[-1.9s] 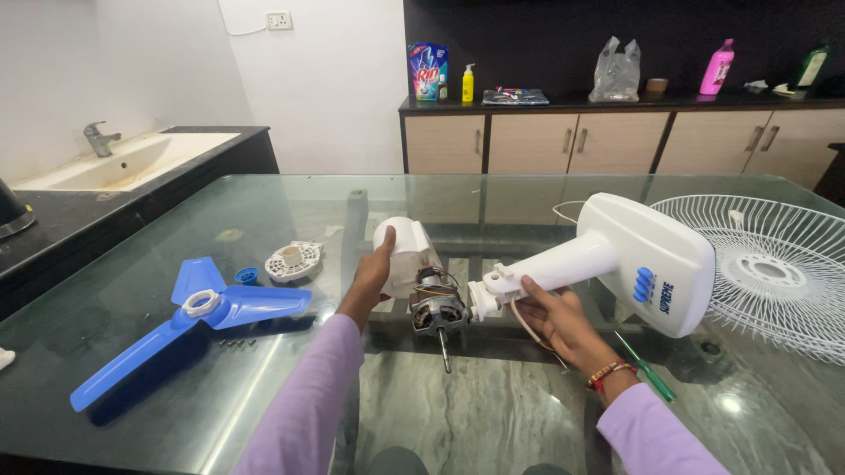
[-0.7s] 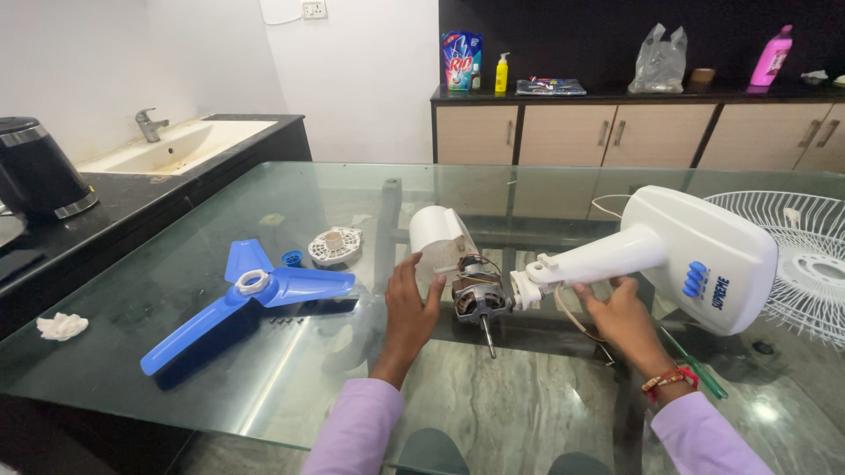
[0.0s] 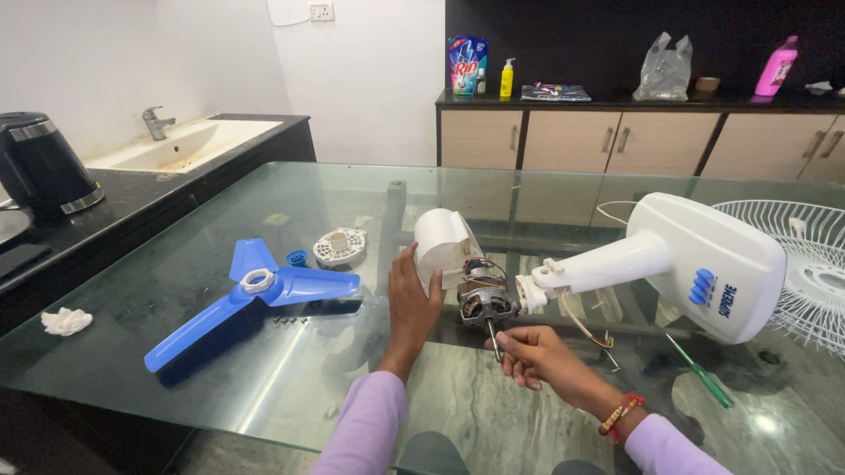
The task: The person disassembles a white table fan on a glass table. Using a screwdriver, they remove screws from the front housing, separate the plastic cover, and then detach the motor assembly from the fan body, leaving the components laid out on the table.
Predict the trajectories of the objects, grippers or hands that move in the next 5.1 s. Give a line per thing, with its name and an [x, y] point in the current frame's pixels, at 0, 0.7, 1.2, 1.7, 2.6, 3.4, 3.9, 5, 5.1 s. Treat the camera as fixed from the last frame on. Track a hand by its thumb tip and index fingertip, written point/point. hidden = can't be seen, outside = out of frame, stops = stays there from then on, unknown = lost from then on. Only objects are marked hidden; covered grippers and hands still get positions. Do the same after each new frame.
white plastic motor cover: [446, 244] [444, 244] [438, 240] [402, 224] [413, 236] [414, 239] [411, 243] [417, 241] [419, 242]
white fan stand with motor: [625, 260] [619, 258] [602, 249] [608, 250] [603, 240] [606, 240] [606, 238] [581, 219] [579, 217]
left hand: [436, 271]/[414, 243] [422, 267]/[414, 240] [415, 265]/[409, 239] [388, 253]/[367, 229] [396, 261]/[378, 238] [396, 262]/[379, 245] [391, 261]/[387, 249] stops
right hand: [501, 336]/[490, 351] [502, 349]/[492, 345] [512, 349]/[504, 347] [514, 350]/[504, 346] [491, 319]/[488, 328] [706, 255]/[744, 212] [687, 262]/[739, 241] [643, 258]/[692, 234] [641, 263]/[702, 231]

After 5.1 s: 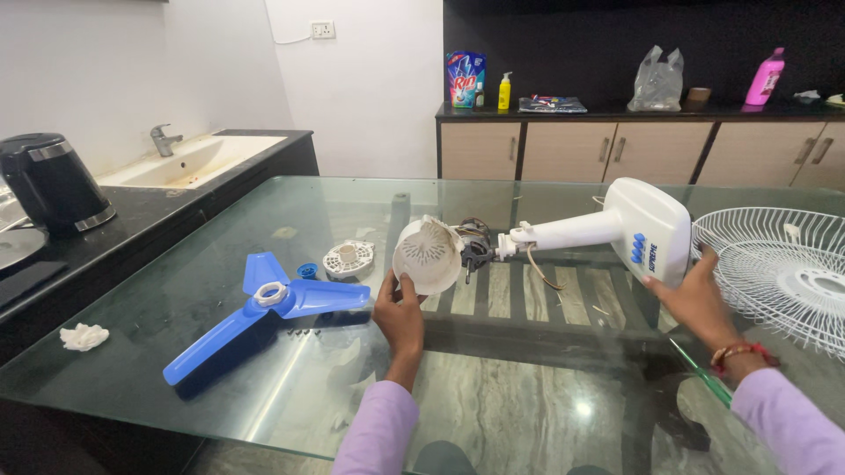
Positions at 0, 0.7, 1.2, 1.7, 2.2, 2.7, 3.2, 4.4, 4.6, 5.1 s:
white plastic motor cover: [426, 256] [466, 254] [534, 307] [533, 301] [543, 300] [546, 287] [501, 292] [525, 307] [519, 302] [540, 315]
left hand: [405, 275]/[397, 263] [445, 279]/[427, 261] [492, 304]/[491, 286] [485, 307]/[488, 283] [446, 290]/[450, 294] [458, 286]/[448, 303] [503, 315]/[430, 261] [530, 352]/[470, 267] [521, 340]/[480, 273] [536, 368]/[488, 279]
right hand: [645, 276]/[704, 244] [536, 329]/[560, 282] [574, 305]/[556, 292] [593, 288]/[557, 297] [605, 284]/[573, 291] [595, 289]/[548, 317] [550, 326]/[547, 317] [559, 332]/[572, 272] [586, 306]/[578, 274] [611, 306]/[568, 275]

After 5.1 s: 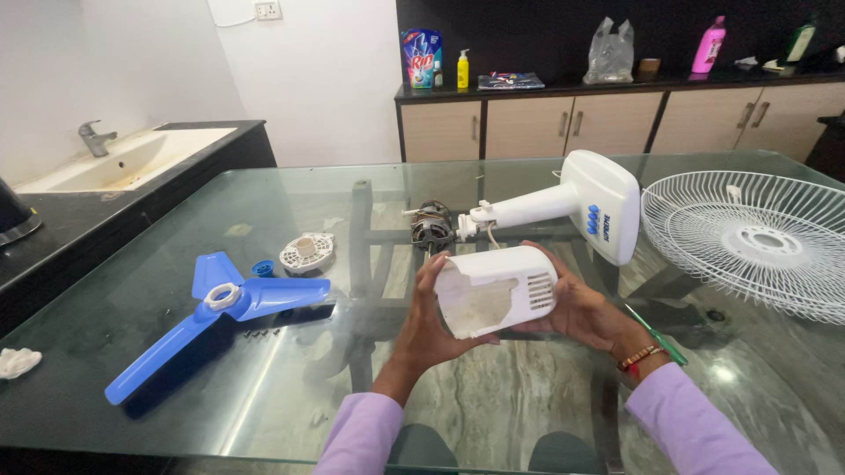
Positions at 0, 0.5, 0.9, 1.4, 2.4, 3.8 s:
white plastic motor cover: [494, 290] [497, 288] [534, 269] [751, 256] [769, 212] [714, 221]
left hand: [495, 343]/[440, 259] [489, 340]/[433, 246] [488, 335]/[432, 247] [466, 297]/[429, 247] [501, 301]/[485, 255] [448, 271]/[422, 236]
right hand: [563, 275]/[522, 247] [543, 321]/[531, 245] [557, 321]/[570, 237] [761, 316]/[836, 240] [771, 226]/[844, 225] [651, 252]/[642, 226]

